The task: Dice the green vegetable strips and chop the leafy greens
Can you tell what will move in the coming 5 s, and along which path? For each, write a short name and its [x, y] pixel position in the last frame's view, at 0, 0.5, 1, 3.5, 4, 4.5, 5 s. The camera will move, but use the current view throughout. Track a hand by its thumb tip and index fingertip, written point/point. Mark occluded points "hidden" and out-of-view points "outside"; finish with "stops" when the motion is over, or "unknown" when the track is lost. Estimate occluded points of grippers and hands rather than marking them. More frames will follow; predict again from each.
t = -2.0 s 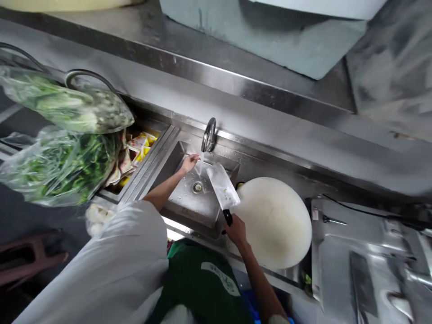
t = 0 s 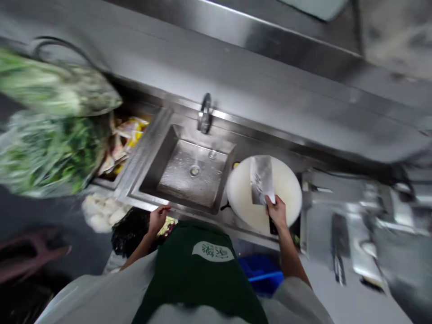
cleaver with black handle: [262, 183] [289, 215] [211, 174] hidden [247, 176] stops
curved chrome faucet: [205, 112] [205, 112] [205, 112] [189, 93] [181, 138] stops
left hand: [165, 211]/[169, 209] [174, 209]/[176, 208] [162, 214]/[166, 212] [140, 185]/[139, 177] [140, 185]/[139, 178] stops
right hand: [266, 200]/[269, 205] [288, 222]/[287, 231] [220, 183]/[222, 186] [178, 91]/[181, 96] unknown

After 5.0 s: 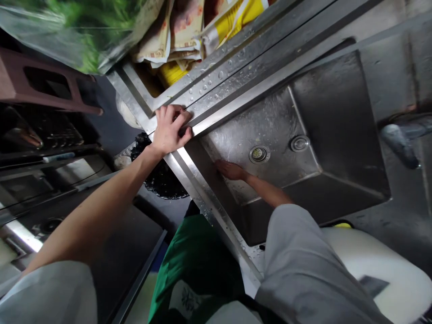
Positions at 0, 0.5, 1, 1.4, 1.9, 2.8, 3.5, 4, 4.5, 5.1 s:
round metal drain stopper: [299, 143] [299, 143] [298, 139] [248, 119] stops
right hand: [225, 171]/[217, 168] [266, 134]/[276, 124] [299, 135]/[300, 132] [305, 158]/[313, 156] [277, 144]/[284, 138] [208, 176]/[203, 168] [291, 159]/[291, 157] [281, 154]/[284, 147] [245, 148]/[243, 139] [235, 173]/[232, 174]

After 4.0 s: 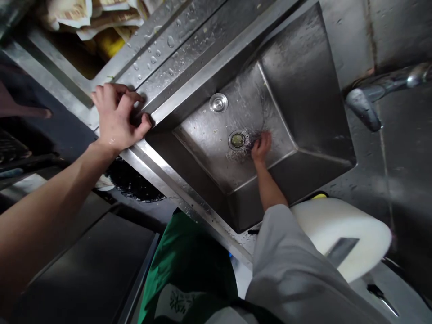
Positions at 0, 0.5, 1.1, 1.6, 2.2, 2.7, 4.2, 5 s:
round metal drain stopper: [218, 103] [218, 103] [218, 103] [218, 103] [213, 105] [258, 146] stops
metal drain strainer basket: [237, 140] [237, 140] [237, 140] [237, 140] [237, 140] [237, 140] [240, 141] [203, 146]
right hand: [257, 138]/[260, 131] [221, 137]/[218, 127] [215, 164]/[213, 165] [228, 182]/[233, 184] [207, 105]/[217, 93] [182, 135]/[180, 131] [246, 139]/[243, 140] [204, 111]/[208, 101]

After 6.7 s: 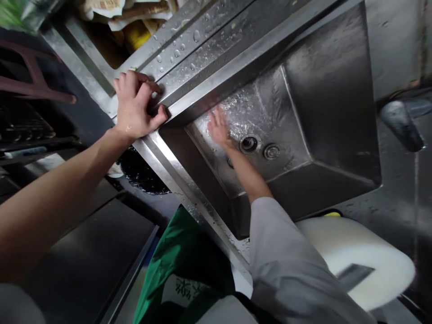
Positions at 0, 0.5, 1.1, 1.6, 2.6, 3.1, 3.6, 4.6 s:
metal drain strainer basket: [231, 161] [235, 157] [258, 117] stops
right hand: [212, 126]/[213, 116] [237, 166]/[230, 157] [212, 140]/[209, 130] unknown

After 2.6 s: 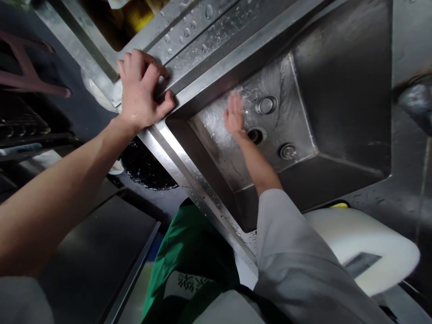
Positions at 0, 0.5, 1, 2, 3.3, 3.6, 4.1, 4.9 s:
right hand: [224, 112]/[227, 99] [222, 160]/[215, 155] [239, 160]/[233, 154] [221, 122]/[218, 120] [245, 134]/[244, 126] [229, 156]/[222, 150] [245, 157]/[243, 152] [242, 150]/[246, 140]

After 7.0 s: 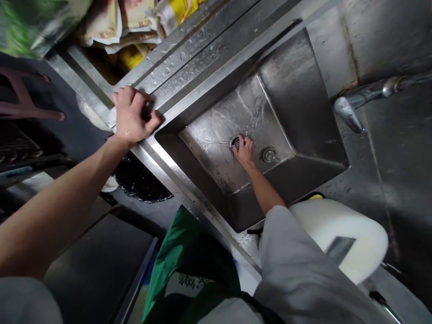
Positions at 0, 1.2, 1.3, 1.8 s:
round metal drain stopper: [269, 155] [248, 143] [238, 139] hidden
right hand: [235, 146]/[240, 136] [244, 148]/[252, 138] [235, 144]/[241, 134] [230, 144]/[238, 135]

